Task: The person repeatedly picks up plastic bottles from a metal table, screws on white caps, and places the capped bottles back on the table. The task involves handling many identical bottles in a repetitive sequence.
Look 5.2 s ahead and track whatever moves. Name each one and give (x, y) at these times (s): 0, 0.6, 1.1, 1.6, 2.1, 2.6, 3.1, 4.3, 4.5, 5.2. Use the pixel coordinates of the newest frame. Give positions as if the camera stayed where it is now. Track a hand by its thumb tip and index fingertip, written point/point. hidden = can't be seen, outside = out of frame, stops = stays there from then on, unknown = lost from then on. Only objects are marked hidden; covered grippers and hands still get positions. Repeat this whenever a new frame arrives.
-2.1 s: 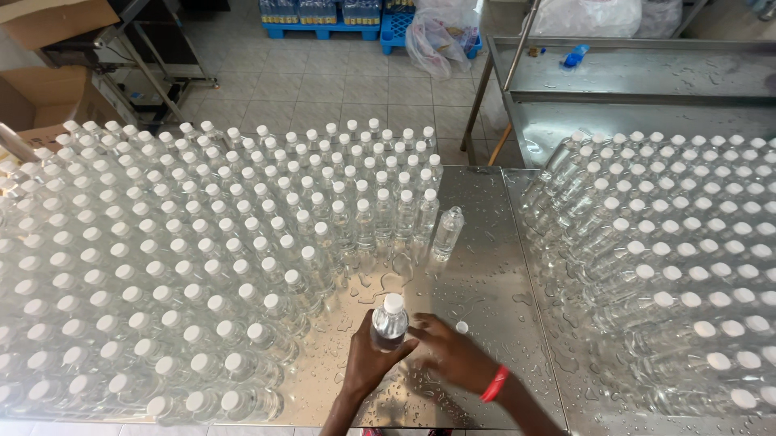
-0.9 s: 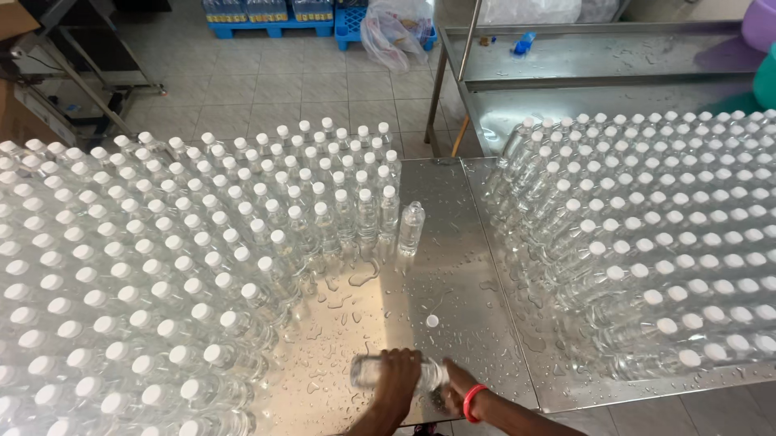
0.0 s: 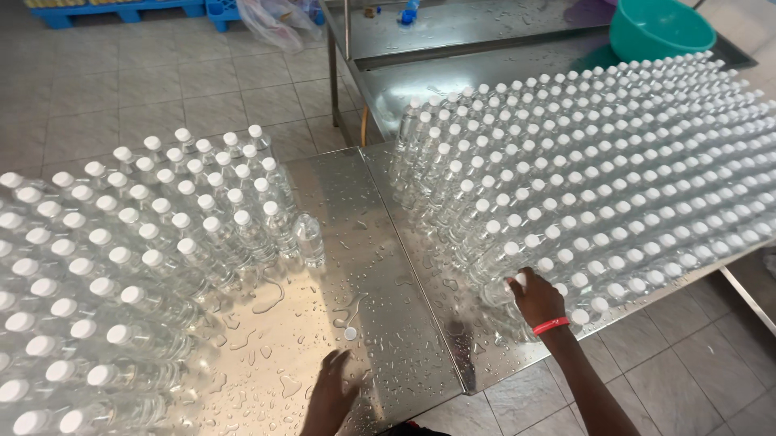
clear bottle with white cap: outside outside outside (268, 390) (292, 360) (267, 352) (299, 389) (344, 403) (342, 418) (387, 368)
left hand: (363, 388)/(351, 355) outside outside outside outside/(280, 433) (315, 370)/(278, 343) (331, 417)/(315, 375) outside/(349, 407) outside/(355, 412) (401, 381)/(404, 348)
right hand: (508, 285)/(520, 283) (309, 381)/(303, 367) outside (264, 392)/(268, 384) (287, 368)/(296, 354) (273, 421)/(289, 341) (339, 374)/(313, 359) (364, 368)/(377, 374) (367, 384)/(373, 369) (435, 346)/(449, 369)

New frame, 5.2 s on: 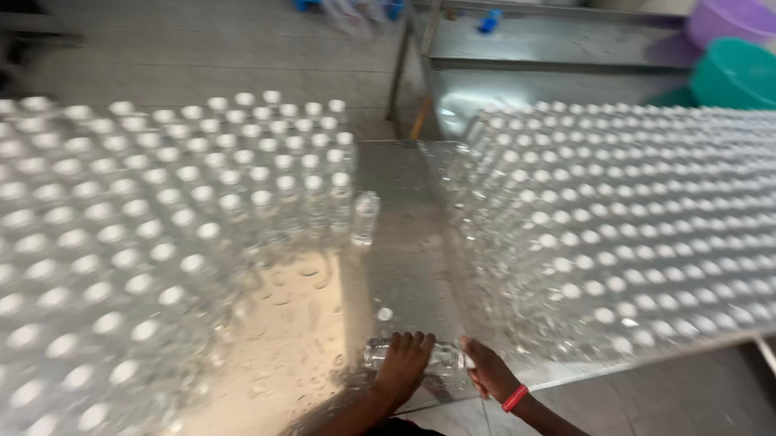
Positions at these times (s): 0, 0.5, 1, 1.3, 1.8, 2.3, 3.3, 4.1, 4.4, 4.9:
clear bottle with white cap: (415, 355) (545, 338) hidden hidden hidden hidden (554, 325) stops
clear bottle with white cap: outside outside outside outside outside outside (346, 336) (347, 343) (325, 343) (317, 377)
left hand: (424, 371)/(434, 340) (448, 371)/(445, 327) (301, 414)/(288, 398) outside outside outside (310, 381)/(312, 370) (344, 365)/(331, 347) (365, 358)/(330, 335) (344, 403)/(335, 364)
right hand: (464, 346)/(473, 371) (551, 344)/(561, 342) (476, 324)/(479, 314) (246, 399)/(245, 373) (160, 395)/(180, 352) outside/(177, 409) (342, 337)/(338, 334) (341, 361)/(343, 340) (321, 396)/(335, 334) (358, 368)/(335, 348)

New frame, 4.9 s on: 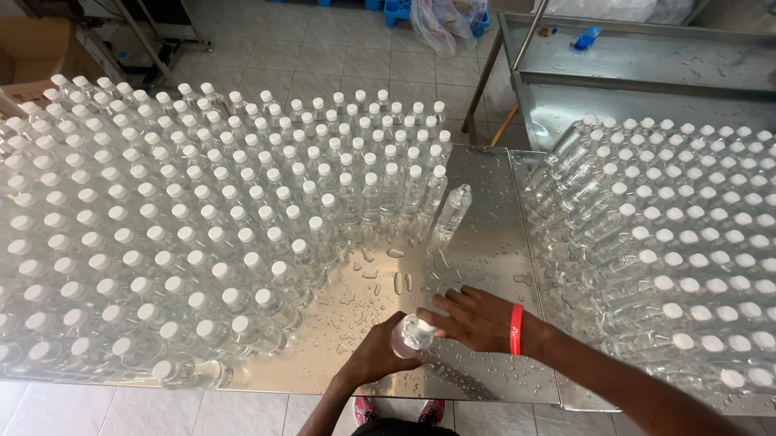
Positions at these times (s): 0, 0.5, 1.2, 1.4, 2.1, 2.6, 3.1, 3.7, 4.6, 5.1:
clear bottle with white cap: (411, 337) (402, 371) (441, 397) (485, 376) (637, 384) hidden hidden hidden (657, 377) (657, 377)
clear bottle with white cap: (259, 333) (259, 333) (259, 333) (259, 333) (259, 333) (259, 333) (259, 333) (277, 344) (407, 322) (399, 308)
left hand: (425, 371)/(417, 336) (402, 409)/(412, 374) (441, 435)/(452, 421) (471, 403)/(487, 375) (535, 397)/(542, 354) (417, 379)/(404, 359) (316, 386)/(302, 379) (274, 399)/(280, 369) (364, 354)/(363, 338) (429, 335)/(398, 306)
right hand: (442, 341)/(423, 318) (422, 394)/(436, 357) (481, 402)/(489, 396) (518, 366)/(525, 394) (648, 394)/(655, 398) (632, 397)/(672, 366) (373, 351)/(369, 335) (267, 376)/(289, 331) (399, 334)/(409, 324) (389, 359)/(391, 320)

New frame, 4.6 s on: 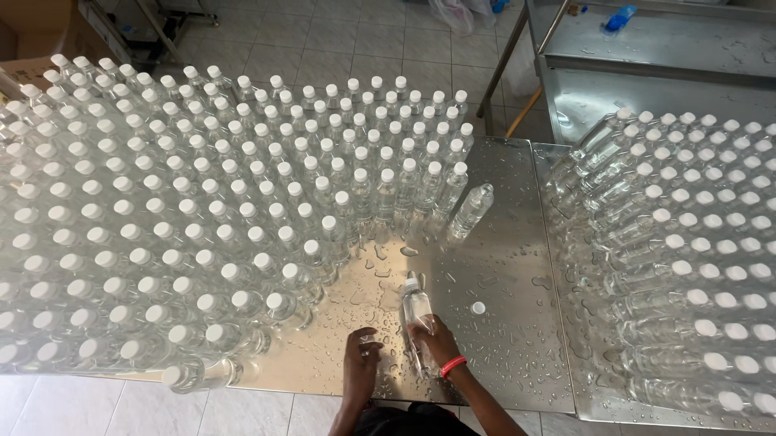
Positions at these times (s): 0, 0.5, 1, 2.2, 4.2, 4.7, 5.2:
clear bottle with white cap: (420, 322) (412, 313) (423, 329) (482, 353) (580, 133) stops
clear bottle without cap: (470, 212) (470, 212) (470, 212) (470, 212) (470, 212) (478, 211) (425, 227)
left hand: (374, 352)/(374, 335) (443, 339)/(411, 305) (432, 354)/(423, 322) (483, 388)/(480, 341) unknown
right hand: (410, 331)/(420, 320) (401, 361)/(403, 320) (450, 334)/(441, 316) (496, 347)/(509, 352) (588, 111)/(602, 103) (471, 239)/(485, 193) (411, 243)/(439, 216)

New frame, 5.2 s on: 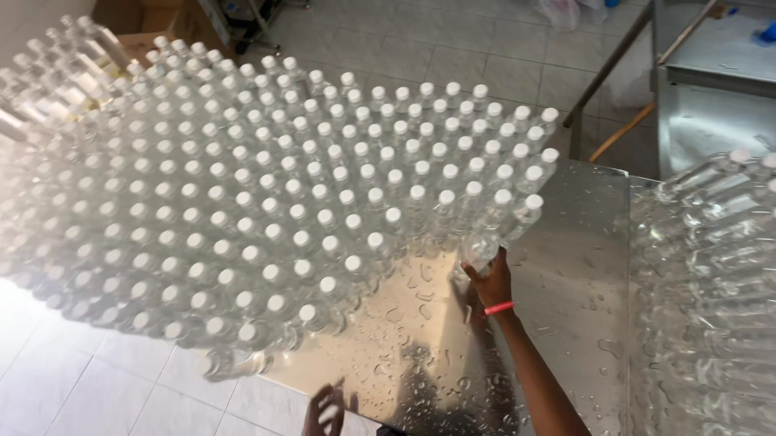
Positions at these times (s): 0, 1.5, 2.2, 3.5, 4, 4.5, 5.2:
clear bottle with white cap: (323, 321) (437, 354) (427, 341) outside outside outside (634, 294)
clear bottle without cap: (479, 254) (459, 242) stops
left hand: (337, 411)/(332, 392) (404, 370)/(413, 355) (453, 376)/(432, 330) outside outside outside (617, 346)/(606, 277)
right hand: (461, 267)/(497, 243) (432, 353)/(442, 339) (408, 371)/(438, 334) outside/(465, 421) outside outside (649, 294)/(658, 290)

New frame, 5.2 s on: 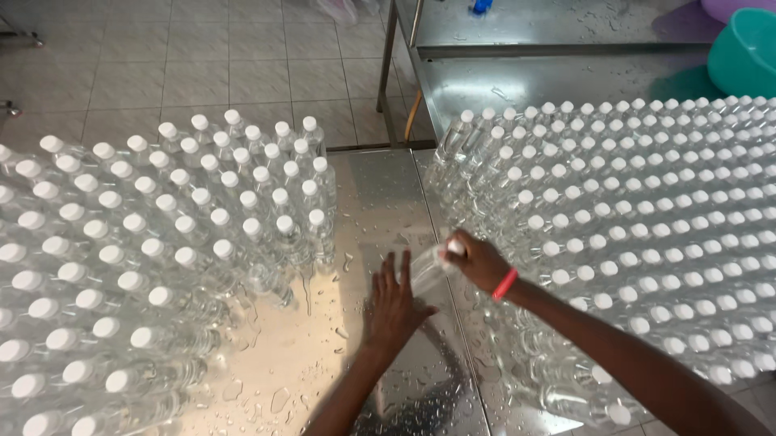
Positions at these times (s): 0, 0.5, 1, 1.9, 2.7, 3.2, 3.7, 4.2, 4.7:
clear bottle with white cap: (430, 268) (456, 160) stops
clear bottle with white cap: hidden hidden hidden outside (265, 424) outside outside outside outside
right hand: (444, 261)/(451, 253) (459, 144)/(463, 133) (367, 262)/(364, 248) (122, 432)/(149, 388) (271, 402)/(282, 381) outside/(262, 403) outside/(331, 430) (328, 415)/(361, 433) (363, 397)/(387, 423)

